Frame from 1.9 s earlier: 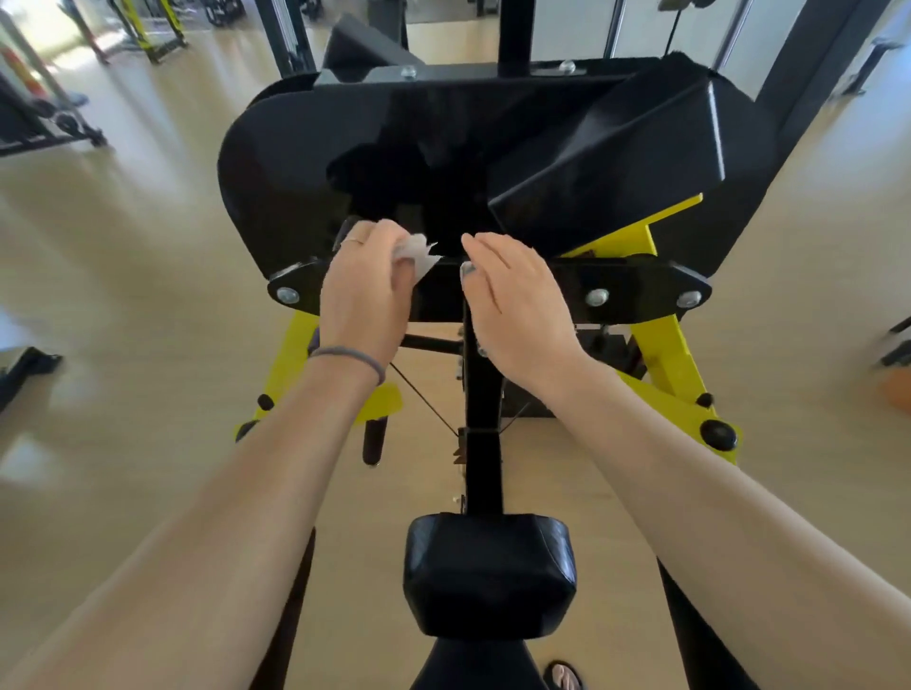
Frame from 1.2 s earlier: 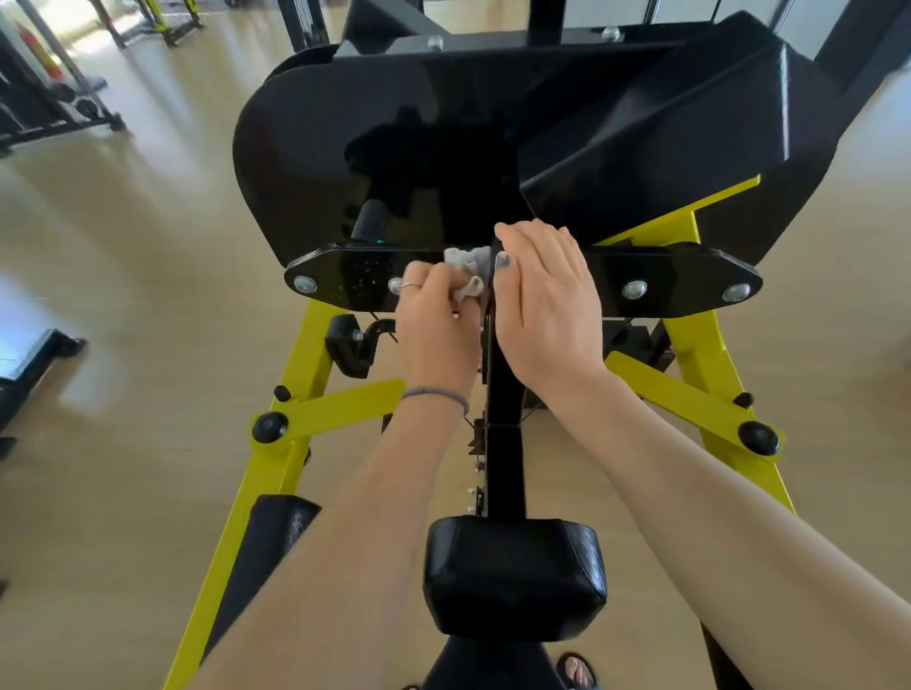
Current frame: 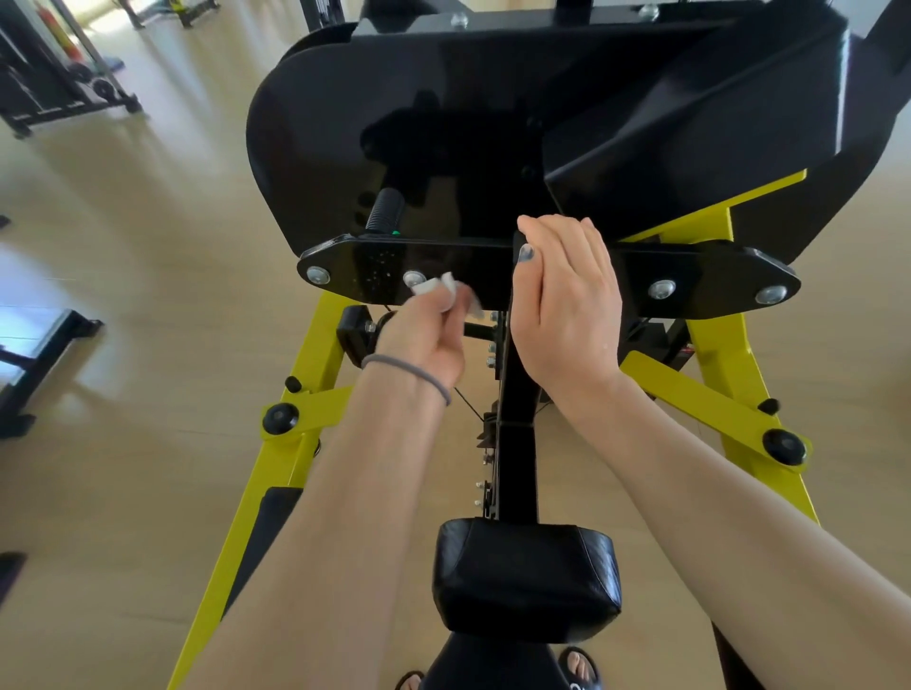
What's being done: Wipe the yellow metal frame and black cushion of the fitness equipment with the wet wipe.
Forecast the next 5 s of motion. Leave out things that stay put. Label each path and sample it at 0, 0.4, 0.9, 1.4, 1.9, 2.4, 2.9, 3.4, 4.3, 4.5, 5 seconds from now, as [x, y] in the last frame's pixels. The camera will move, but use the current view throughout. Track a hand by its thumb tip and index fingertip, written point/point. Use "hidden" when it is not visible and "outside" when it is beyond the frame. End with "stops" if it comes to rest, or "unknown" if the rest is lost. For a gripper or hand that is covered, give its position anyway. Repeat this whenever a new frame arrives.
white wet wipe: [444, 292] [351, 287] [387, 275] [370, 300] [368, 250] [436, 215] [475, 236] [311, 311] [413, 414] [410, 419] [405, 430]
left hand: [447, 292]/[444, 288] [367, 290]/[344, 288] [385, 270]/[383, 279] [377, 291]/[375, 296] [367, 244]/[365, 266] [411, 226]/[411, 227] [456, 245]/[457, 244] [305, 305]/[304, 326] [411, 408]/[409, 404] [428, 408]/[414, 396] [418, 439]/[419, 442]
right hand: [543, 244]/[534, 220] [509, 231]/[512, 232] [498, 222]/[498, 241] [498, 225]/[493, 230] [502, 223]/[492, 224] [514, 220]/[496, 217] [514, 221]/[496, 218] [503, 232]/[498, 208] [435, 368]/[429, 363] [423, 370]/[410, 373] [412, 374]/[402, 384]

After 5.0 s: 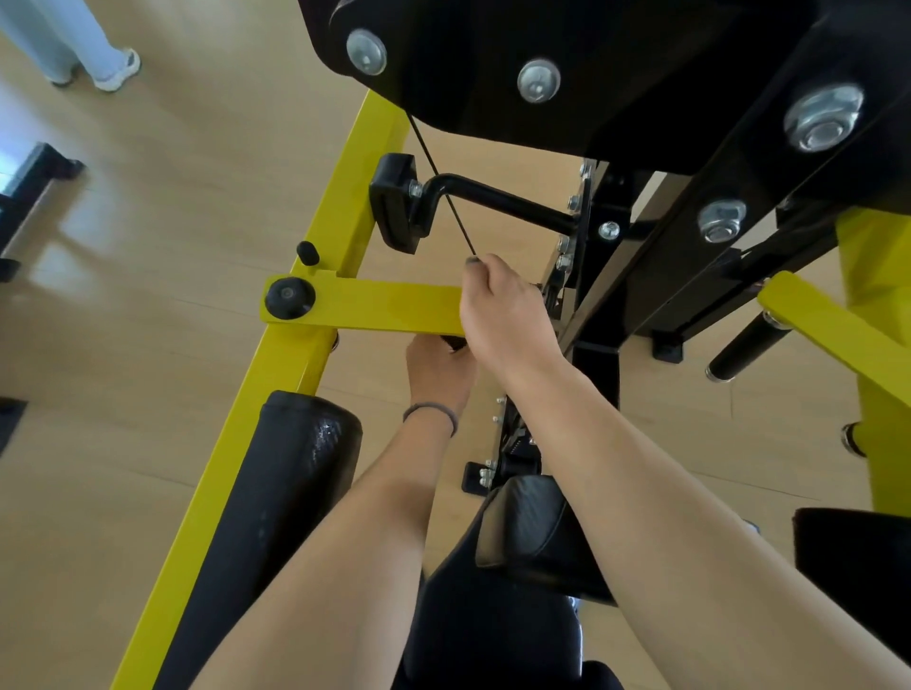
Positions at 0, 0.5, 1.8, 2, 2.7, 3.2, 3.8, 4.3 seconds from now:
white wet wipe: [452, 338] [442, 351] [434, 356] [434, 407] [319, 410] [231, 614] [185, 639] [200, 578]
left hand: [461, 349]/[461, 353] [454, 357]/[454, 350] [444, 368]/[438, 360] [437, 403]/[445, 425] [288, 432]/[304, 397] [221, 630]/[244, 526] [197, 673]/[187, 522] [170, 594]/[208, 539]
right hand: [478, 263]/[458, 275] [482, 263]/[463, 285] [478, 270]/[462, 285] [487, 271]/[470, 280] [390, 400]/[379, 360] [213, 679]/[244, 553] outside/[192, 614] [178, 652]/[213, 541]

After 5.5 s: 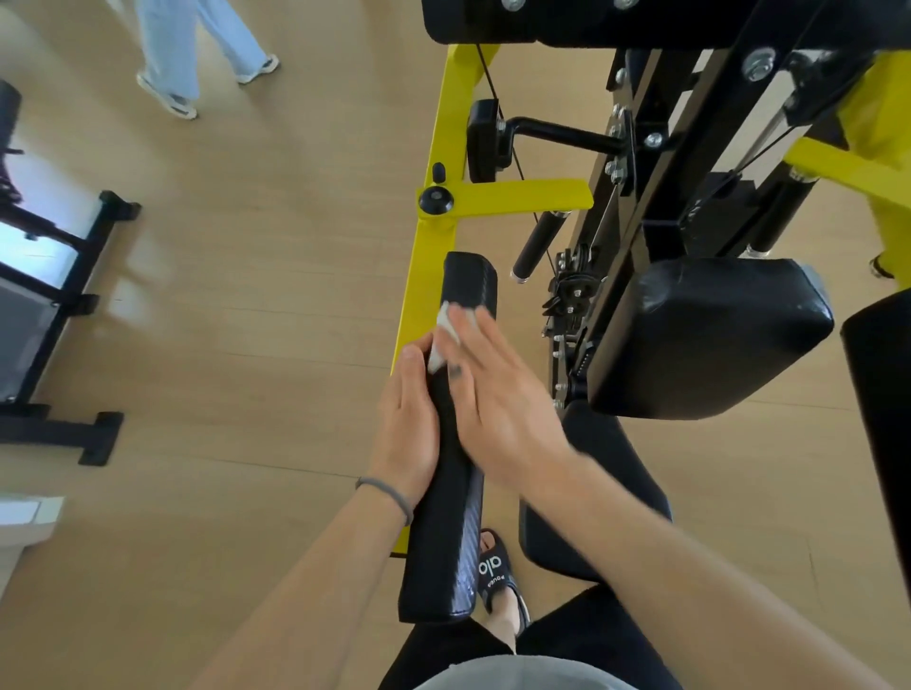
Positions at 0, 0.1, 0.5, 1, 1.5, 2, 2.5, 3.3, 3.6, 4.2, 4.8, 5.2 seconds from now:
white wet wipe: [443, 333] [444, 267] [495, 356] [494, 396] [494, 475] [493, 421] [492, 347] [485, 515] [485, 566] [442, 580] [489, 528] [472, 525]
left hand: [415, 346]/[452, 334] [415, 345]/[451, 329] [422, 344]/[449, 331] [435, 352]/[445, 335] [437, 350]/[443, 339] [434, 349]/[440, 334] [434, 352]/[441, 336] [435, 349]/[442, 340] [434, 351]/[441, 342] stops
right hand: [458, 357]/[445, 320] [459, 285]/[448, 274] [498, 377]/[497, 342] [490, 421]/[496, 384] [492, 496]/[500, 451] [497, 425]/[463, 421] [500, 336]/[459, 356] [492, 502]/[451, 518] [474, 615]/[488, 543] [409, 634]/[443, 557] [525, 548]/[480, 515] [454, 578]/[470, 501]

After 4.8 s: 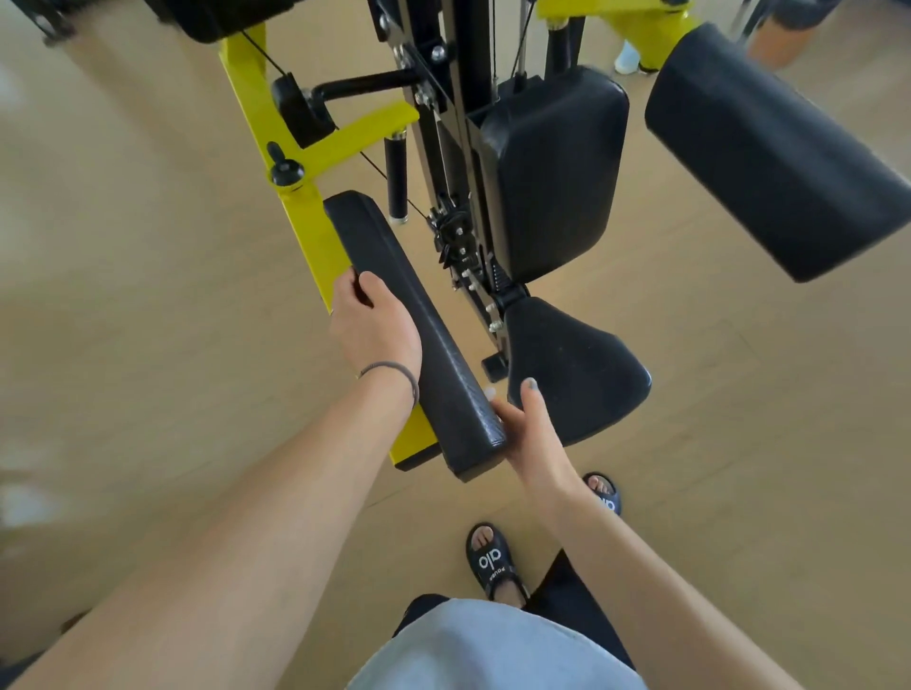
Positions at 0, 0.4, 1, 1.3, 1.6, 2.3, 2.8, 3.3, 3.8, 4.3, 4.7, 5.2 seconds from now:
white wet wipe: [491, 394] [468, 360] [386, 247] [414, 295] [345, 246] [427, 278] [398, 250] [371, 224] [345, 200] [386, 280] [426, 357] [486, 475]
left hand: [360, 277]/[357, 268] [362, 280]/[364, 269] [361, 276]/[386, 278] [355, 266]/[380, 265] [339, 271]/[373, 259] [345, 273]/[360, 259] [348, 272]/[363, 258] [348, 273]/[359, 258] [350, 271]/[359, 254] [349, 272]/[362, 258] [350, 276]/[368, 270] [358, 282]/[373, 285]
right hand: [524, 383]/[479, 395] [478, 403]/[456, 346] [404, 264]/[378, 249] [442, 319]/[403, 297] [377, 261]/[349, 257] [432, 273]/[411, 293] [430, 298]/[403, 335] [366, 191]/[358, 230] [359, 177]/[341, 212] [393, 224]/[378, 277] [470, 359]/[453, 415] [506, 432]/[471, 459]

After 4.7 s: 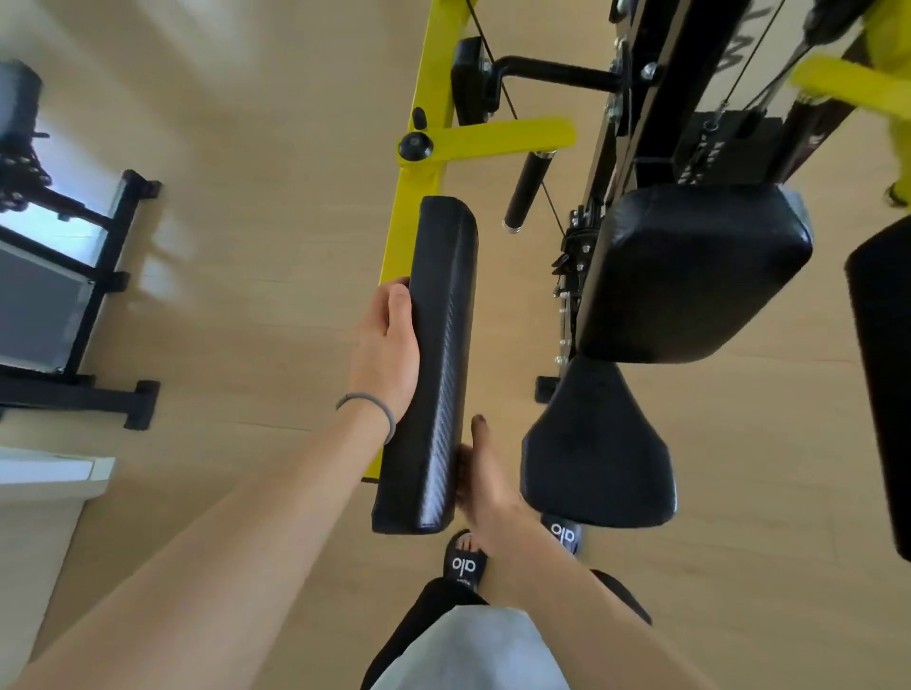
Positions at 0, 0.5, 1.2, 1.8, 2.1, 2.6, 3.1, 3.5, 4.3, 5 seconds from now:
white wet wipe: [426, 395] [410, 536] [601, 572] [595, 517] [560, 492] [554, 505] [559, 500] [557, 505] [638, 512] [636, 516]
left hand: [396, 289]/[420, 287] [395, 302]/[416, 305] [558, 474]/[557, 406] [544, 477]/[534, 450] [531, 455]/[531, 445] [519, 451]/[543, 449] [521, 453]/[541, 444] [527, 454]/[531, 456] [522, 452]/[526, 448] [520, 450]/[523, 456]
right hand: [476, 411]/[439, 444] [449, 511]/[406, 513] [625, 571]/[604, 558] [593, 530]/[588, 505] [548, 535]/[552, 494] [546, 548]/[549, 500] [564, 543]/[561, 500] [560, 551]/[555, 507] [639, 562]/[635, 517] [618, 533]/[631, 507]

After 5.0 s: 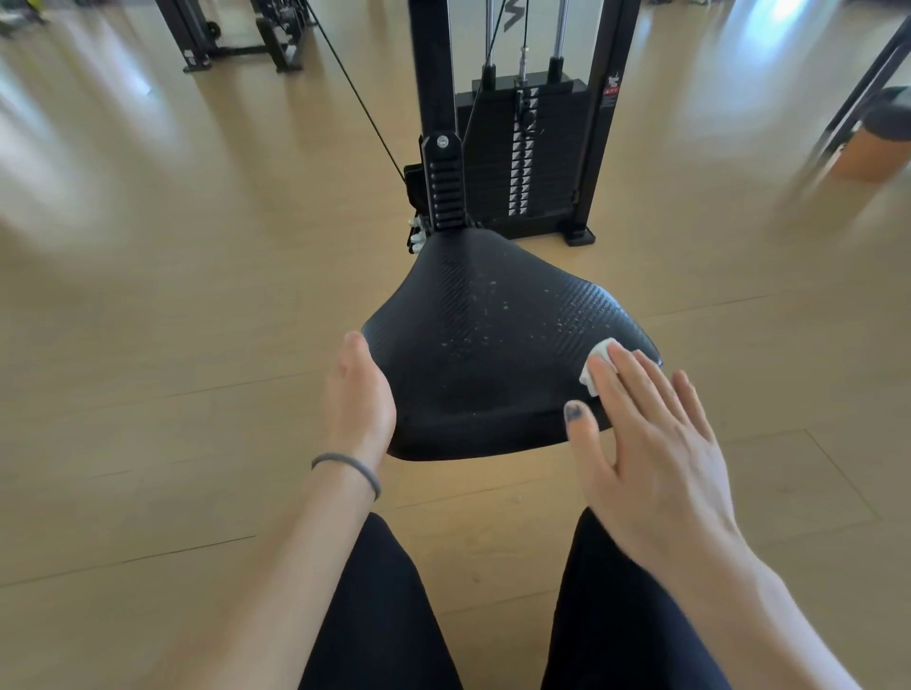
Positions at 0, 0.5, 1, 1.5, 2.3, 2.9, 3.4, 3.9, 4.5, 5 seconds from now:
white wet wipe: [598, 364] [598, 322] [494, 350] [563, 328] [537, 277] [461, 288] [360, 347] [382, 300] [509, 255] hidden
left hand: [352, 345]/[368, 374] [354, 343]/[372, 370] [352, 345]/[374, 368] [353, 349]/[382, 371] [354, 347]/[381, 371] [337, 344]/[394, 333] [326, 337]/[387, 338] [328, 339]/[385, 339] stops
right hand: [577, 406]/[583, 368] [588, 339]/[586, 372] [523, 376]/[493, 364] [588, 342]/[559, 340] [551, 273]/[531, 291] [470, 298]/[454, 305] [379, 350]/[348, 347] [398, 302]/[386, 310] [517, 259]/[514, 280] [492, 234]/[494, 242]

